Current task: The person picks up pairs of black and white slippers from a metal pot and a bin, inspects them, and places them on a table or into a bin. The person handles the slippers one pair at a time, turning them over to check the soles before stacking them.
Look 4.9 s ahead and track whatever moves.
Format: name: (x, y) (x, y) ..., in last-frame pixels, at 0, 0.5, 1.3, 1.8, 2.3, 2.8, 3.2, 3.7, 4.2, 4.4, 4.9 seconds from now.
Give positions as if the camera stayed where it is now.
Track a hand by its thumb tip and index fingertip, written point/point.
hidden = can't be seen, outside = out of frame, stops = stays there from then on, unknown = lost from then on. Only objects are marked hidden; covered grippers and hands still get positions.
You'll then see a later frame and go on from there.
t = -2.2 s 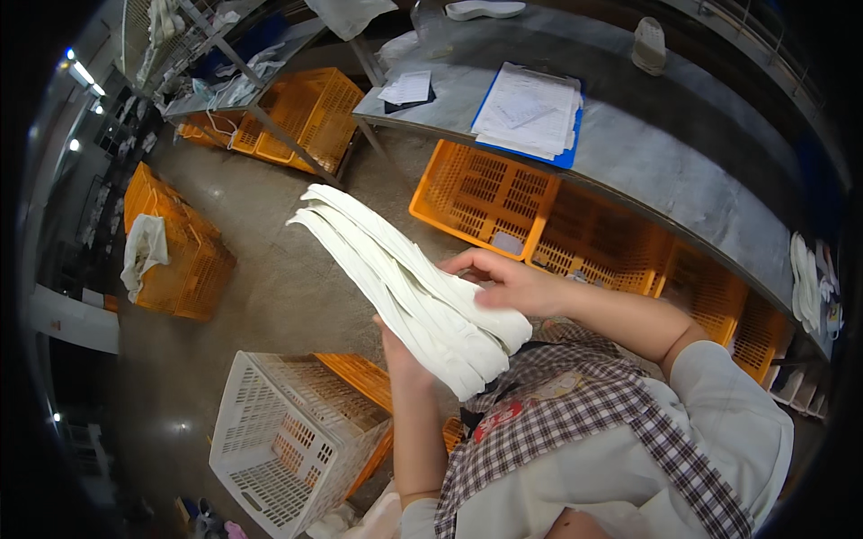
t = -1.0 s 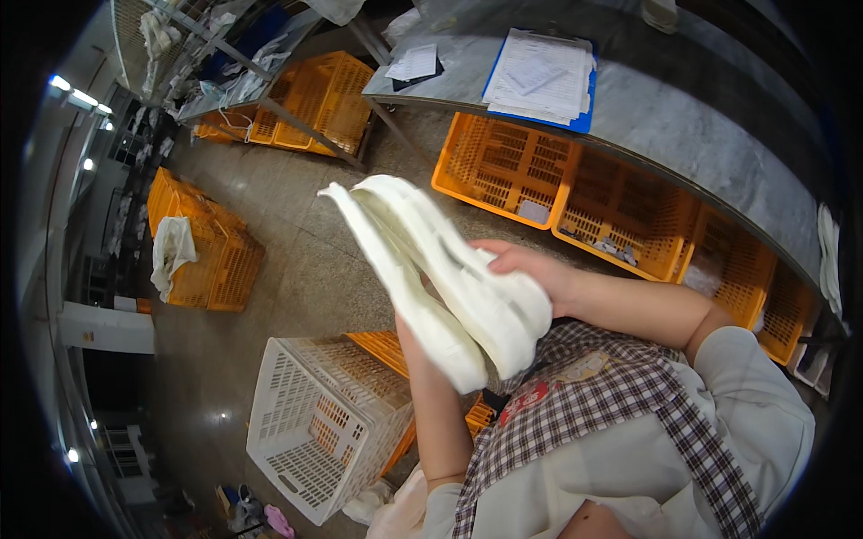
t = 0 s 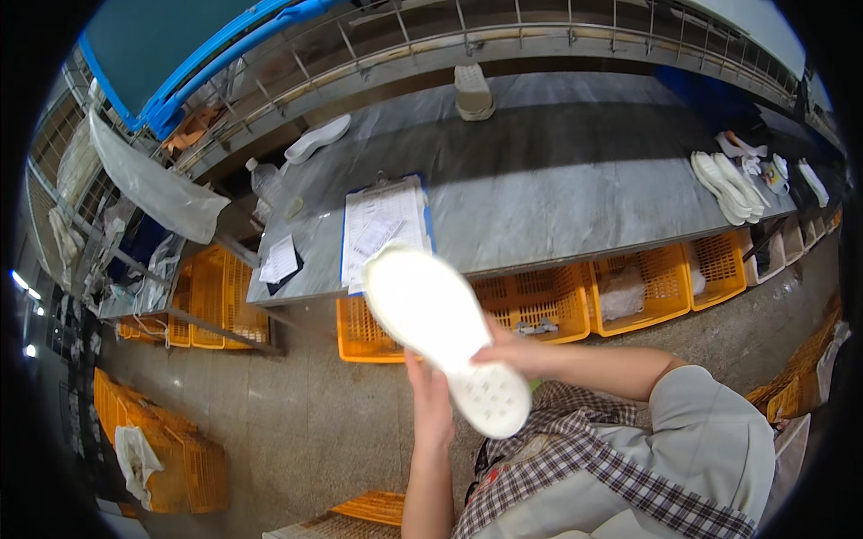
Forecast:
stack of white shoe soles: (445, 337) (559, 196) stops
stack of white shoe soles: (472, 92) (472, 92) (420, 193) (372, 298) (315, 433) (319, 456) (331, 465) (338, 451) (348, 453) (341, 469) (347, 462)
left hand: (433, 369)/(404, 350) (447, 363)/(440, 355) (452, 389)/(446, 390) (358, 327)/(353, 317) (315, 443)/(318, 413) (329, 461)/(318, 439) (347, 467)/(342, 433) (366, 455)/(350, 432) (346, 459)/(344, 433) (357, 464)/(357, 441) (345, 475)/(356, 444)
right hand: (471, 355)/(458, 305) (572, 186)/(573, 177) (496, 86)/(494, 89) (460, 288)/(434, 250) (439, 471)/(363, 415) (376, 455)/(355, 426) (393, 484)/(348, 434) (411, 473)/(366, 430) (390, 430)/(369, 429) (401, 454)/(368, 432) (405, 439)/(374, 421)

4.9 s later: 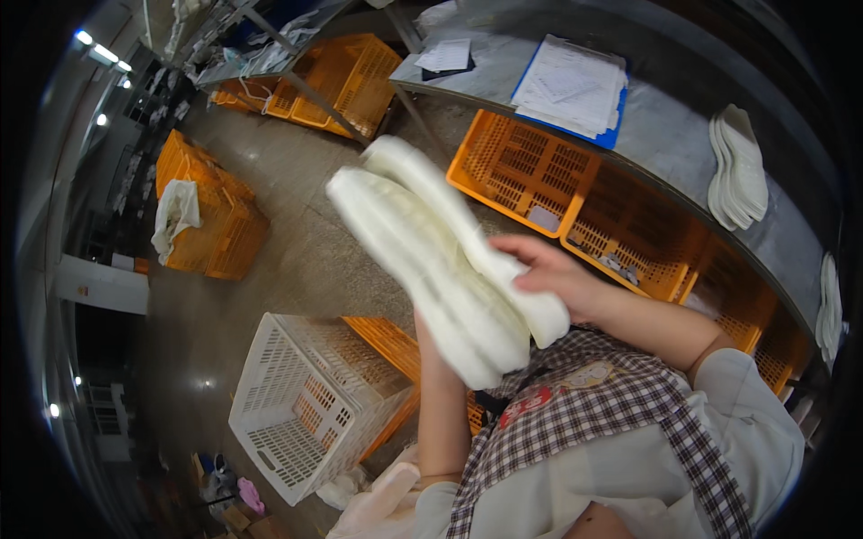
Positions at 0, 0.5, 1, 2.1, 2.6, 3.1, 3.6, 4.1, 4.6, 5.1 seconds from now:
stack of white shoe soles: (445, 263) (458, 267) (483, 269) (691, 143) (700, 135) hidden hidden hidden hidden hidden
left hand: (419, 280)/(449, 254) (421, 278)/(428, 249) (447, 262)/(472, 243) (673, 128)/(658, 127) (608, 177)/(614, 170) (404, 349)/(408, 351) (299, 257)/(301, 267) (244, 213)/(244, 221) (203, 124)/(206, 118) (187, 98)/(189, 95)
right hand: (519, 272)/(490, 238) (542, 263)/(496, 243) (528, 273)/(493, 248) (695, 219)/(691, 197) (594, 268)/(585, 258) (424, 278)/(422, 272) (339, 211)/(345, 211) (276, 167)/(278, 168) (298, 140)/(303, 141) (242, 113)/(245, 114)

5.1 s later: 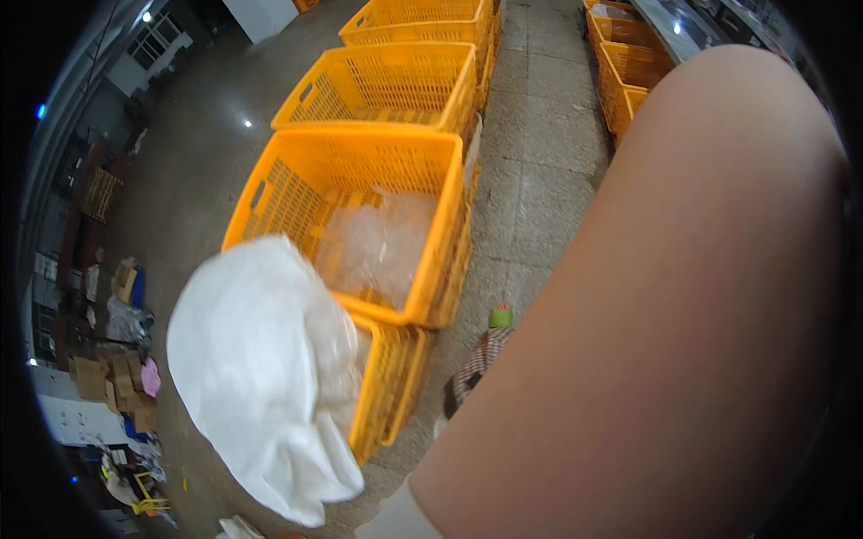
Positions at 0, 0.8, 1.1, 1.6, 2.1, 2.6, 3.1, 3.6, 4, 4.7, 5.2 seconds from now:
left hand: (734, 399)/(742, 391) (494, 89)/(495, 88) (494, 53)/(491, 54) (496, 9)/(491, 12) outside outside outside outside outside outside outside
right hand: (625, 323)/(622, 318) (599, 125)/(600, 129) (570, 43)/(570, 45) (578, 51)/(579, 56) outside (550, 2)/(552, 5) outside outside outside outside outside

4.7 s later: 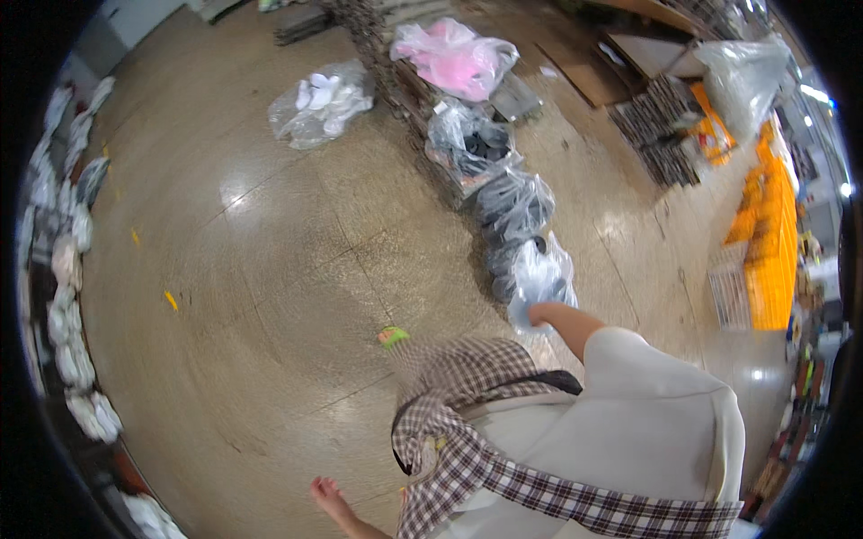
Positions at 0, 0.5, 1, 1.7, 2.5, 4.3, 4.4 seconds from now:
left hand: (331, 485)/(327, 480) (220, 420)/(223, 420) (121, 240)/(121, 235) (108, 193)/(110, 197) (117, 97)/(119, 101) (139, 32)/(139, 34) (140, 30)/(140, 33)
right hand: (528, 321)/(527, 317) (297, 247)/(303, 243) (267, 251)/(275, 256) (171, 113)/(177, 114) (165, 64)/(167, 65) (169, 21)/(171, 22) (169, 19)/(171, 20)

